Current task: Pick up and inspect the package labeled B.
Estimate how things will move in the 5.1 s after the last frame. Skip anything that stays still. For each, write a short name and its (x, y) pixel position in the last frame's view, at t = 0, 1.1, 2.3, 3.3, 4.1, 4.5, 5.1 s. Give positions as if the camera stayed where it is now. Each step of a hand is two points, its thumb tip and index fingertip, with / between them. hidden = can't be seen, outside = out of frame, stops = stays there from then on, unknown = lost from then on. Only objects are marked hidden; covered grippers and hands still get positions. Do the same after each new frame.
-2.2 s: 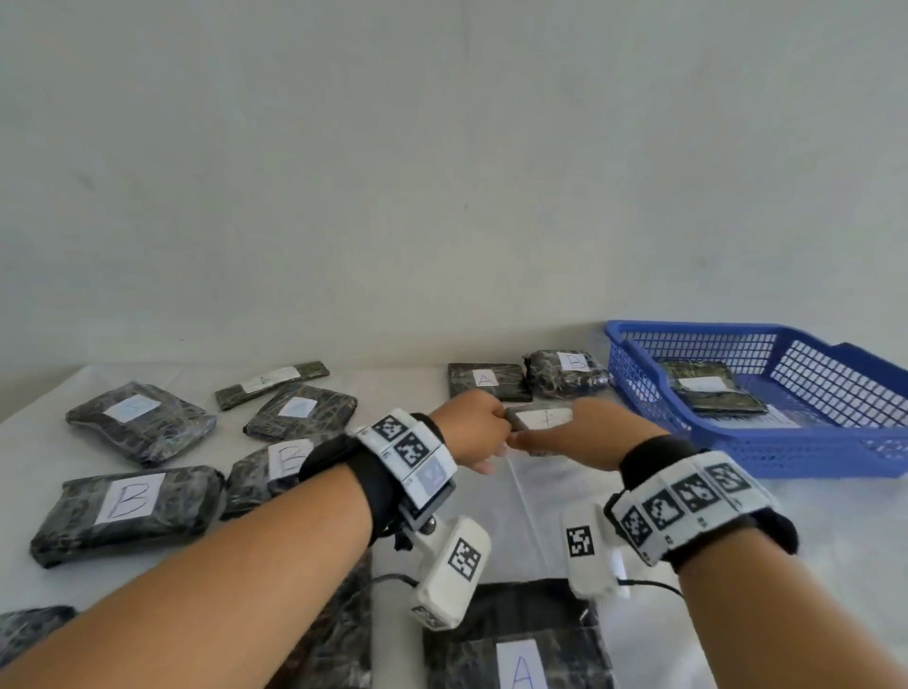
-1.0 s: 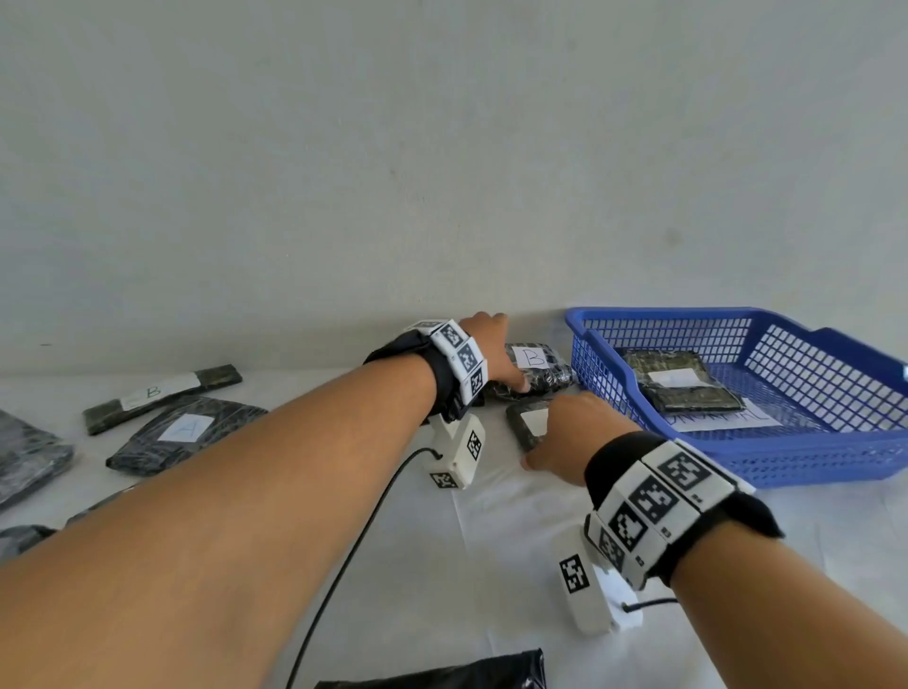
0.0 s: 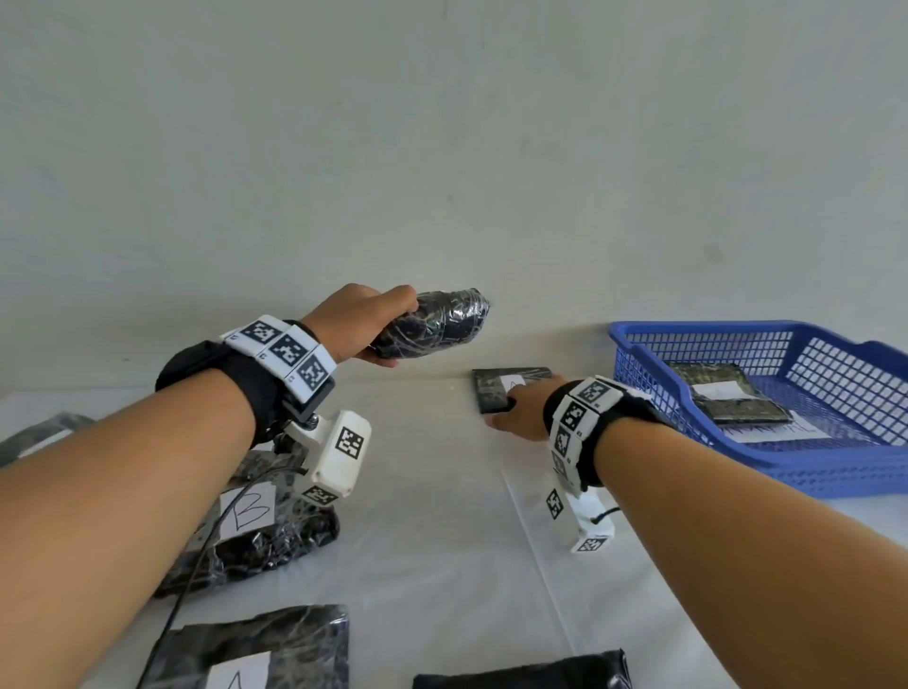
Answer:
rounded plastic-wrapped package labeled B: (428, 322) (372, 405) (372, 410) (379, 380) (379, 400) (394, 383) (395, 378)
thin dark rectangular package with white label: (512, 388) hidden hidden (479, 469) stops
left hand: (424, 300)/(411, 331) (330, 326)/(362, 346) (319, 318)/(352, 345) (278, 294)/(351, 325) (328, 326)/(369, 326) (325, 326)/(385, 336) (343, 321)/(376, 348)
right hand: (484, 409)/(517, 396) (419, 363)/(436, 347) (394, 337)/(430, 341) (481, 275)/(438, 321) (387, 328)/(432, 333) (482, 285)/(444, 332) (448, 290)/(478, 316)

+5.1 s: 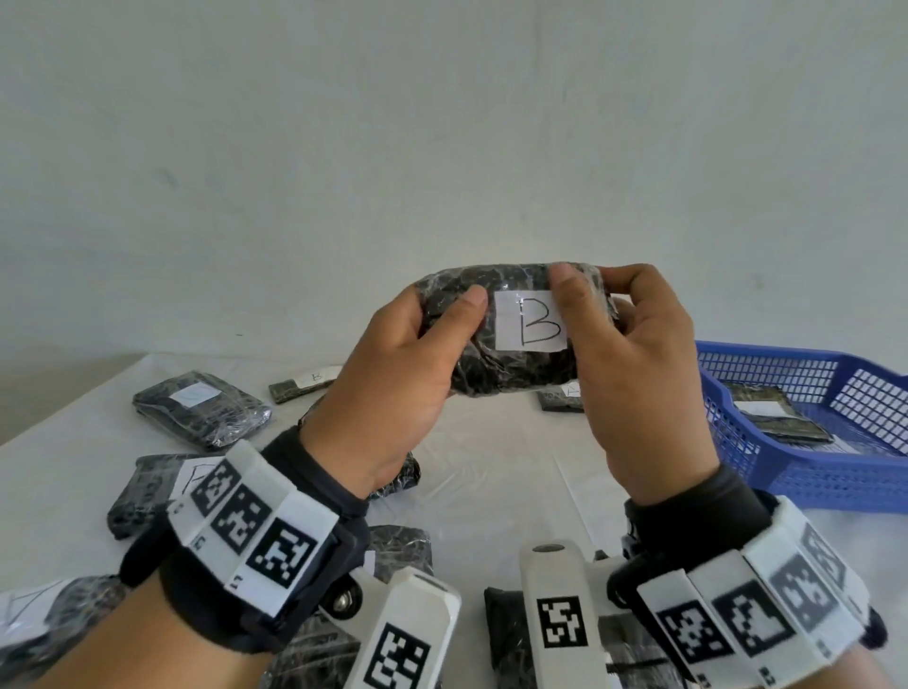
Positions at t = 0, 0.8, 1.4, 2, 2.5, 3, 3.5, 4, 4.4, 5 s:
rounded plastic-wrapped package labeled B: (514, 327) (499, 314) (516, 316) (515, 328) (514, 309) (517, 314) (522, 320) (509, 322) stops
left hand: (481, 285)/(496, 309) (464, 278)/(490, 296) (465, 273)/(486, 291) (484, 308)/(496, 302) (458, 288)/(482, 298) (452, 276)/(481, 295) (484, 294)/(493, 299) (469, 288)/(484, 318) (457, 285)/(482, 306) (484, 308)/(494, 315)
right hand: (555, 269)/(570, 293) (559, 267)/(552, 274) (528, 295)/(539, 268) (521, 307)/(523, 313) (568, 281)/(535, 278) (571, 277)/(537, 287) (535, 296)/(535, 294) (553, 278)/(533, 286) (567, 286)/(530, 303) (525, 311)/(549, 287)

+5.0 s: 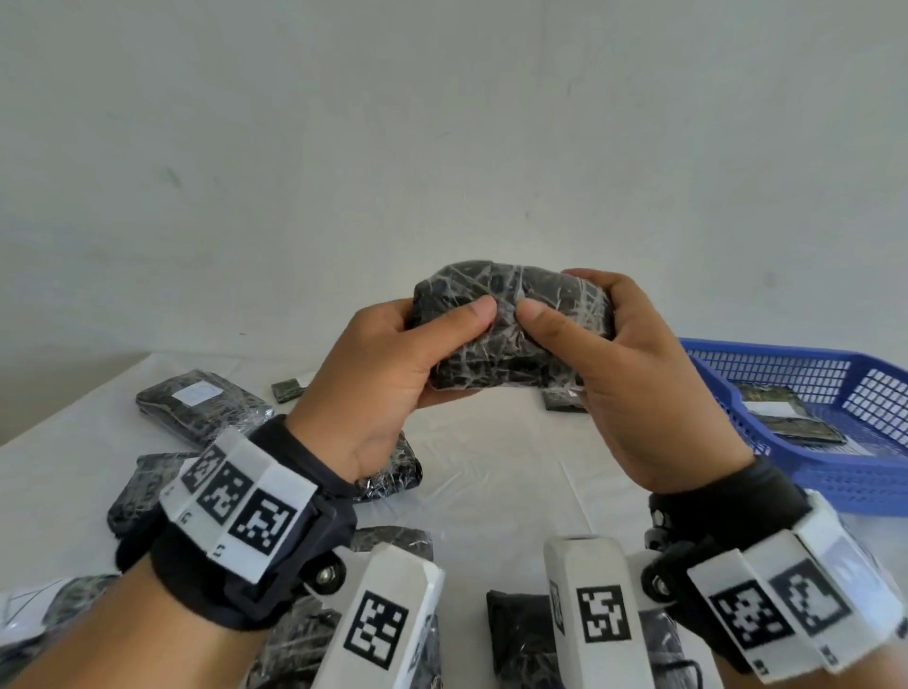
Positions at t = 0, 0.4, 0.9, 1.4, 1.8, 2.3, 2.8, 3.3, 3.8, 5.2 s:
rounded plastic-wrapped package labeled B: (511, 324) (515, 319) (512, 314) (516, 324) (524, 320) (514, 311) (532, 321) (506, 345) (507, 350) (534, 342)
left hand: (486, 305)/(496, 312) (482, 294)/(496, 302) (460, 277)/(489, 297) (485, 291)/(492, 295) (479, 288)/(505, 303) (480, 292)/(498, 302) (478, 292)/(476, 313) (485, 319)/(493, 354) (495, 325)/(511, 346) (515, 342)/(524, 336)
right hand: (528, 308)/(553, 284) (540, 307)/(554, 278) (561, 278)/(554, 260) (556, 300)/(534, 289) (541, 290)/(537, 290) (529, 296)/(531, 290) (526, 304)/(549, 296) (534, 326)/(485, 329) (539, 337)/(500, 344) (534, 321)/(507, 338)

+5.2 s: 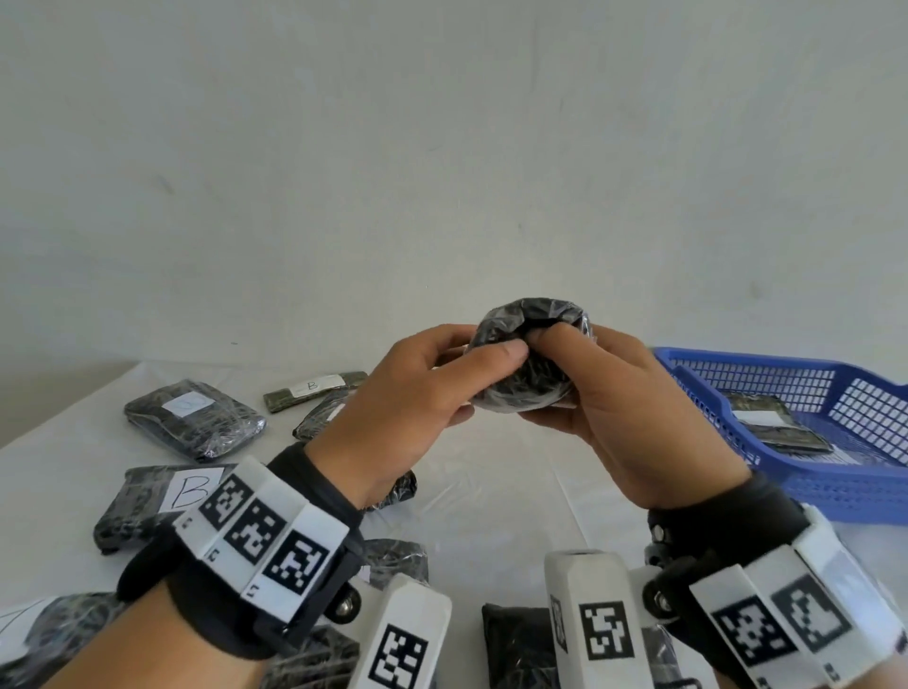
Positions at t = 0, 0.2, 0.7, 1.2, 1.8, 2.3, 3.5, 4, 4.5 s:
rounded plastic-wrapped package labeled B: (529, 354) (518, 349) (514, 346) (524, 358) (502, 359) (518, 348) (884, 354) (862, 385) (843, 411)
left hand: (512, 355)/(519, 347) (499, 352)/(503, 342) (505, 357)/(508, 336) (500, 367)/(504, 324) (541, 395)/(503, 357) (478, 317)/(468, 339) (773, 399)/(734, 362) (739, 418)/(702, 372) (752, 422)/(709, 368)
right hand: (529, 333)/(503, 349) (529, 348)/(497, 352) (536, 357)/(503, 356) (524, 367)/(517, 337) (478, 415)/(510, 331) (575, 305)/(544, 349) (883, 367)/outside unknown

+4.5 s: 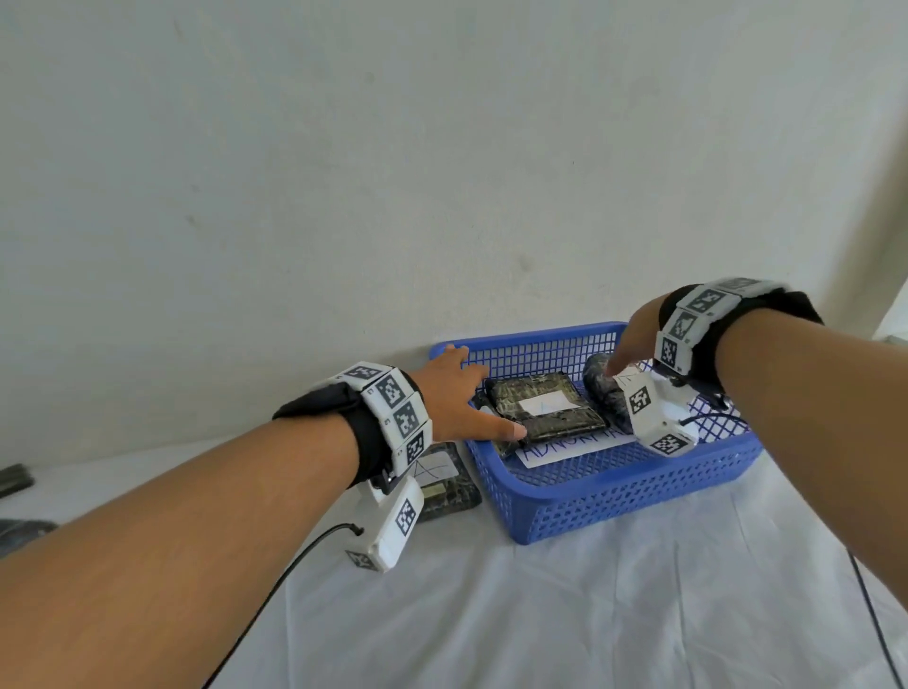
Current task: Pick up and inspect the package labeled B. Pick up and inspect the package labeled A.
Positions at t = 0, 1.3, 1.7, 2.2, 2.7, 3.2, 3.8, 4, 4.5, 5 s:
left hand: (516, 431)/(484, 364) outside outside outside outside unknown
right hand: (621, 374)/(638, 355) outside outside outside outside outside outside outside outside outside

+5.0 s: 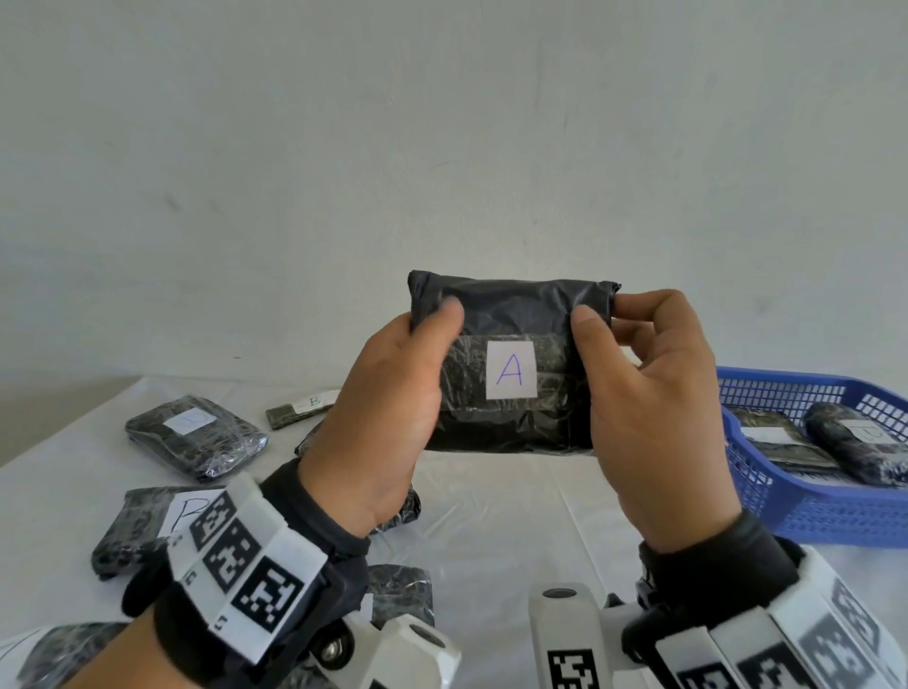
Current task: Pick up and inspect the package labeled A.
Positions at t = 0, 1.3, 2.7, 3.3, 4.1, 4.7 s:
large black pouch package labeled A: (511, 364) (514, 330) (516, 312) (520, 311) (532, 329) (530, 329)
left hand: (455, 301)/(505, 320) (448, 301)/(489, 301) (467, 322)/(501, 257) (488, 340)/(499, 283) (502, 309)/(523, 328) (495, 319)/(526, 325)
right hand: (582, 306)/(595, 312) (599, 305)/(592, 264) (596, 316)/(597, 251) (557, 317)/(559, 260) (555, 310)/(558, 300) (537, 319)/(551, 324)

